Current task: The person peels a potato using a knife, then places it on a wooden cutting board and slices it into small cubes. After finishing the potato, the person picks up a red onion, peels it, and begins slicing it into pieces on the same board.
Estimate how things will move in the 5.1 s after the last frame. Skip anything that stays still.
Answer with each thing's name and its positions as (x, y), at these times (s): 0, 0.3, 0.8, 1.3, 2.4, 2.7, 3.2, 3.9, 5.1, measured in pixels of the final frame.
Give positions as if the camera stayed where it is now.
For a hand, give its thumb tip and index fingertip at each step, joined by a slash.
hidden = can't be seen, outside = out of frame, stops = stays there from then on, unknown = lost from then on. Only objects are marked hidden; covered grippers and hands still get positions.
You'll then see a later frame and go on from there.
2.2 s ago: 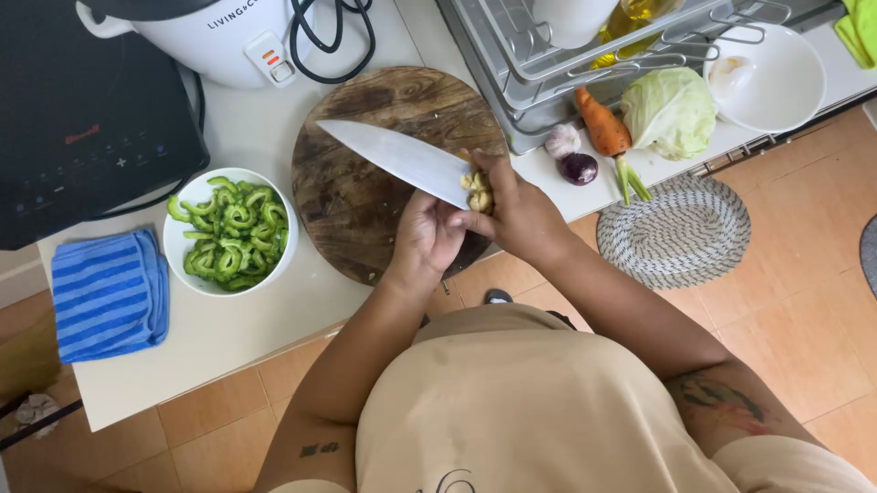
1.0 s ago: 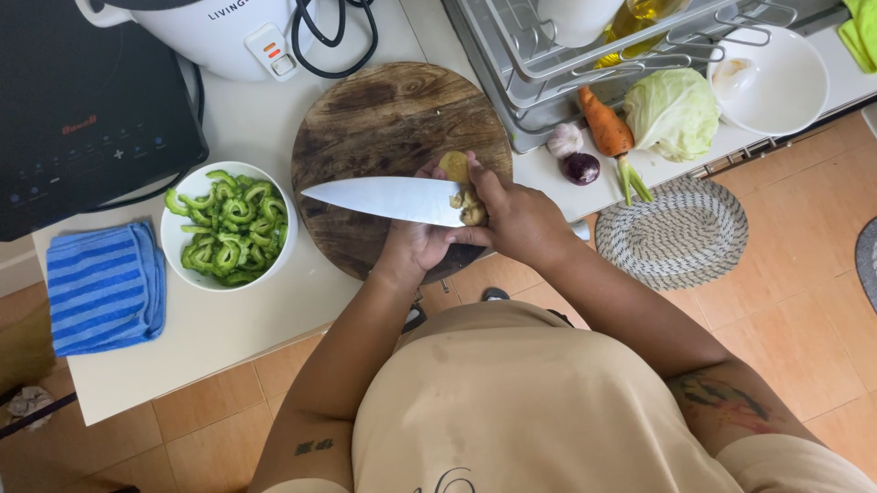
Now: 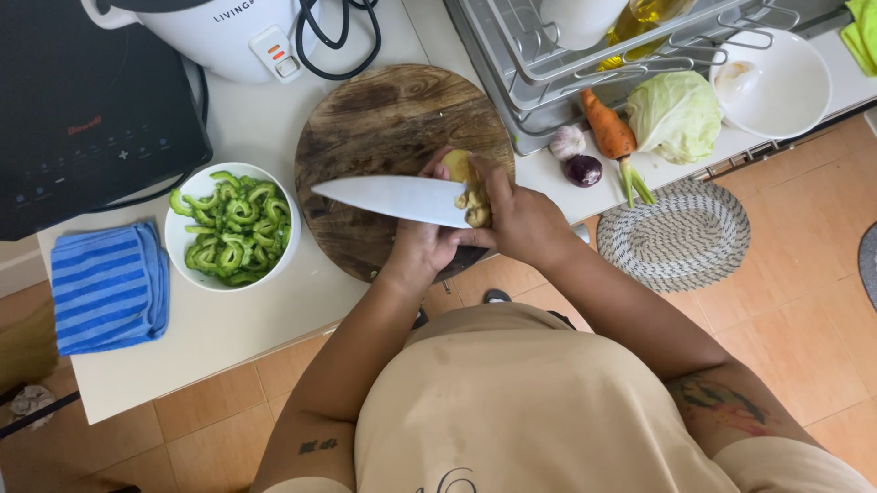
large steel chef's knife: (422, 200) (420, 202) (420, 204) (418, 197) (423, 185) (423, 180) (423, 176) (431, 173) (422, 186)
small yellow potato: (459, 167) (457, 168) (458, 170) (458, 166) (457, 156) (458, 157) (457, 160) (456, 202) (451, 168)
bunch of potato peels: (474, 207) (471, 209) (469, 210) (467, 205) (471, 196) (472, 194) (472, 192) (482, 188) (472, 197)
left hand: (438, 167)/(451, 151) (436, 168)/(450, 153) (436, 167)/(447, 159) (434, 164)/(451, 153) (435, 156)/(447, 132) (438, 161)/(450, 139) (444, 169)/(449, 142) (446, 176)/(458, 157) (421, 159)/(443, 158)
right hand: (456, 243)/(481, 157) (453, 244)/(478, 158) (451, 245)/(477, 157) (451, 241)/(476, 155) (453, 233)/(481, 149) (451, 228)/(480, 158) (446, 226)/(474, 135) (461, 224)/(469, 159) (450, 233)/(467, 159)

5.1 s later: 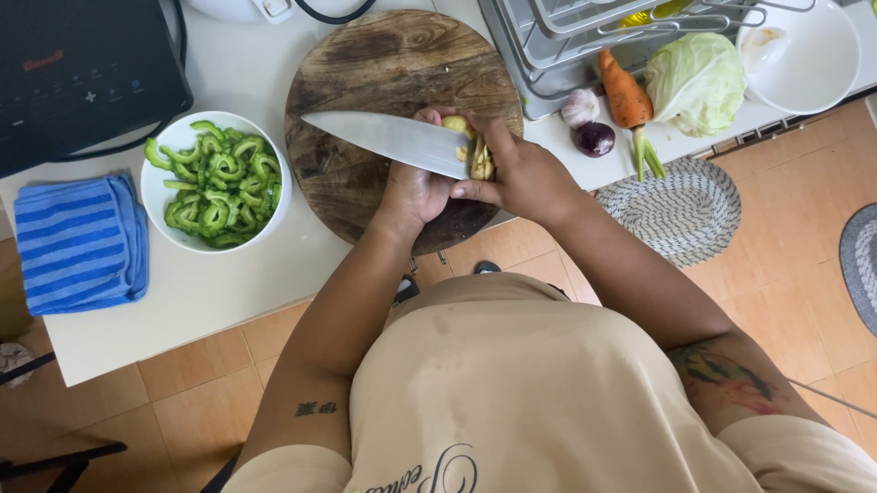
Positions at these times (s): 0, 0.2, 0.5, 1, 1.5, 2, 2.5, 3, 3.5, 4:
large steel chef's knife: (425, 145) (426, 149) (426, 132) (419, 144) (418, 150) (416, 143) (423, 142) (416, 159) (412, 162) (410, 147)
bunch of potato peels: (478, 159) (478, 163) (476, 154) (474, 160) (473, 164) (469, 161) (480, 159) (469, 169) (463, 171) (463, 165)
left hand: (425, 114)/(448, 115) (428, 116)/(447, 116) (438, 128)/(449, 125) (426, 119)/(441, 110) (428, 124)/(442, 102) (431, 123)/(448, 98) (438, 131)/(447, 115) (431, 118)/(443, 97) (429, 117)/(445, 104) (431, 117)/(447, 104)
right hand: (454, 197)/(474, 117) (454, 201)/(474, 125) (452, 189)/(474, 136) (447, 199)/(470, 106) (446, 202)/(471, 112) (447, 196)/(472, 120) (452, 194)/(481, 121) (447, 207)/(471, 116) (443, 210)/(475, 115) (442, 200)/(469, 120)

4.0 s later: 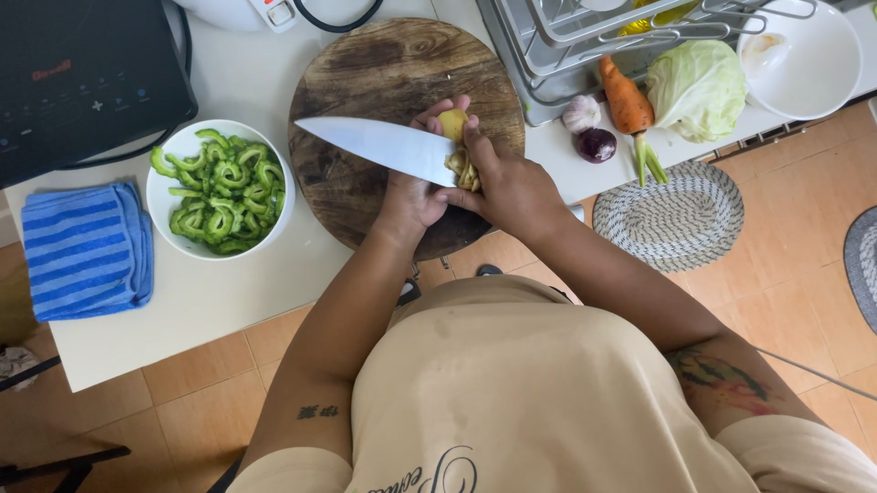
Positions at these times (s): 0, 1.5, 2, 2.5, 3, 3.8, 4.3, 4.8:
large steel chef's knife: (411, 151) (408, 164) (409, 145) (401, 146) (420, 138) (404, 173) (403, 165) (405, 157)
small yellow potato: (452, 125) (452, 137) (452, 133) (445, 136) stops
bunch of potato peels: (463, 168) (457, 175) (458, 162) (450, 166) (471, 165) (453, 186) (451, 180) (455, 175)
left hand: (432, 121)/(447, 108) (429, 126)/(442, 118) (428, 123)/(448, 120) (413, 121)/(441, 125) (413, 116)/(439, 117) (402, 111)/(439, 116) (411, 113)/(442, 120) (418, 115)/(447, 121)
right hand: (442, 203)/(469, 124) (432, 211)/(470, 113) (435, 197)/(465, 127) (428, 198)/(459, 125) (445, 193)/(484, 111) (434, 221)/(459, 125) (433, 212)/(460, 130) (435, 206)/(462, 120)

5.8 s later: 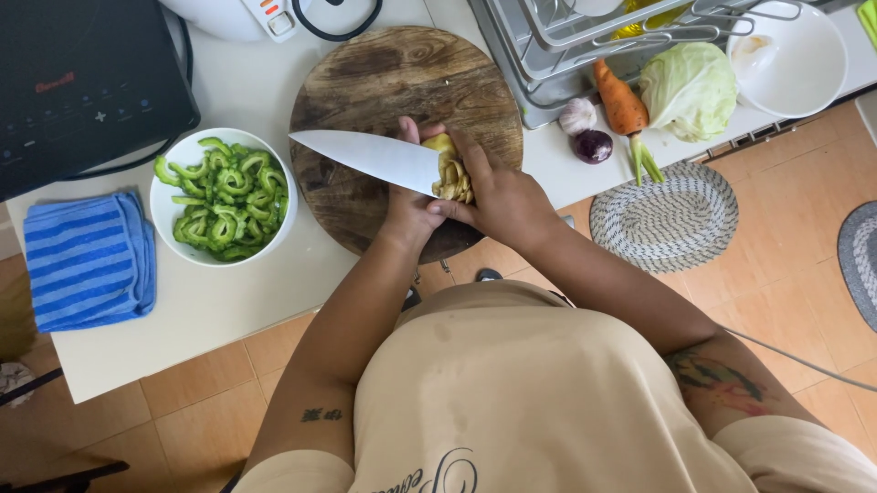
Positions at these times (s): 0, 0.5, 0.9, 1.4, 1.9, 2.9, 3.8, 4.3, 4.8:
large steel chef's knife: (400, 163) (400, 164) (420, 139) (410, 167) (418, 164) (411, 160) (415, 144) (409, 157) (411, 142)
small yellow potato: (438, 144) (439, 150) (439, 179) (448, 153) (433, 133) (440, 132) (445, 130) (445, 134) (452, 136)
bunch of potato peels: (454, 179) (453, 181) (471, 167) (463, 188) (473, 182) (465, 181) (470, 169) (464, 177) (464, 166)
left hand: (397, 126)/(435, 135) (411, 129)/(429, 142) (412, 133)/(432, 136) (422, 131)/(432, 135) (401, 114)/(432, 113) (411, 111)/(436, 115) (417, 114)/(443, 122) (417, 109)/(441, 120) (426, 120)/(441, 129)
right hand: (431, 211)/(457, 128) (433, 217)/(451, 143) (446, 197)/(473, 136) (440, 221)/(463, 136) (450, 218)/(479, 121) (444, 216)/(461, 139) (445, 205)/(465, 120) (440, 212)/(464, 117) (443, 201)/(467, 136)

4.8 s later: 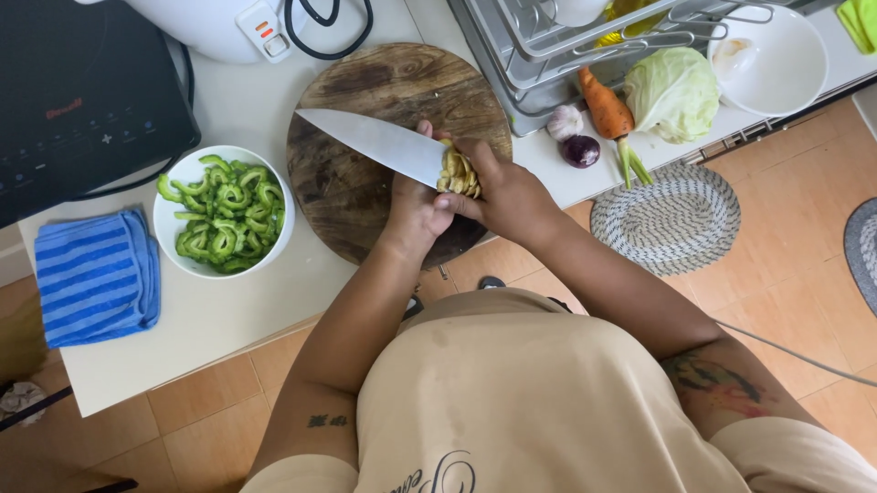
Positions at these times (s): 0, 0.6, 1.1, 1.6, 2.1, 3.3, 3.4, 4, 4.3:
large steel chef's knife: (406, 151) (401, 183) (402, 185) (407, 175) (404, 177) (400, 179) (400, 182) (402, 167) (397, 179)
bunch of potato peels: (458, 173) (454, 195) (456, 195) (460, 189) (457, 189) (454, 192) (454, 193) (454, 183) (452, 191)
left hand: (420, 129)/(435, 138) (402, 127)/(432, 127) (398, 126)/(439, 120) (413, 125)/(435, 127) (411, 125)/(433, 127) (425, 123)/(445, 142) (425, 124)/(444, 140) (432, 131)/(437, 141) (424, 126)/(441, 144)
right hand: (437, 207)/(460, 143) (434, 230)/(456, 130) (437, 234)/(460, 131) (443, 226)/(458, 135) (441, 225)/(459, 138) stops

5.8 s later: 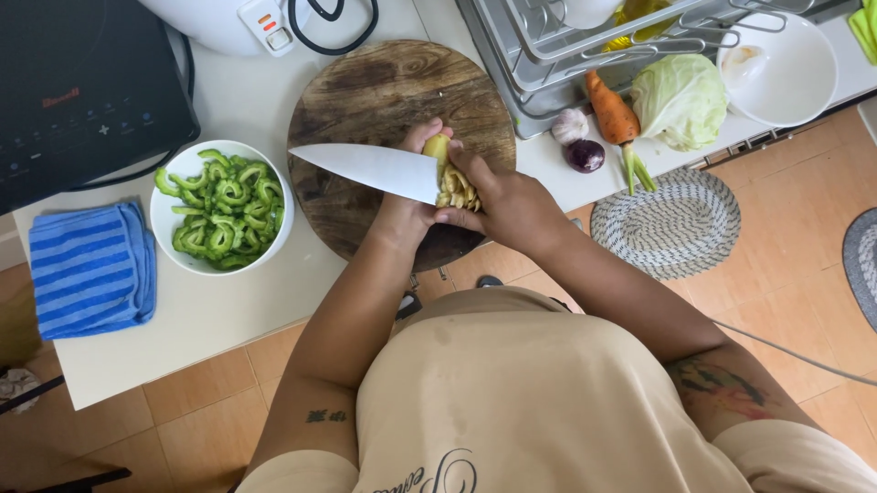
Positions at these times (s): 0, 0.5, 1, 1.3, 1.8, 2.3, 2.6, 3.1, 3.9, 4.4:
large steel chef's knife: (400, 173) (409, 159) (401, 179) (416, 147) (405, 180) (431, 140) (439, 138) (448, 129) (390, 164) (420, 156)
small yellow potato: (436, 149) (437, 142) (437, 148) (440, 185) (435, 157) (438, 183) (433, 178) (423, 167) hidden hidden
bunch of potato peels: (456, 190) (465, 179) (455, 192) (466, 170) (460, 192) (478, 167) (486, 164) (497, 159) (421, 149) (439, 147)
left hand: (432, 122)/(442, 133) (418, 117)/(437, 137) (406, 117)/(424, 129) (418, 126)/(435, 130) (416, 119)/(428, 139) (436, 146)/(443, 145) (434, 141)/(420, 120) (395, 137)/(384, 98) (366, 136)/(391, 121) (376, 125)/(410, 116)
right hand: (438, 222)/(453, 147) (444, 212)/(461, 123) (438, 227)/(456, 131) (445, 203)/(459, 133) (444, 226)/(449, 143) (458, 197)/(472, 133) (465, 194)/(486, 127) (481, 184)/(492, 130) (411, 157)/(453, 84) (446, 150)/(456, 84)

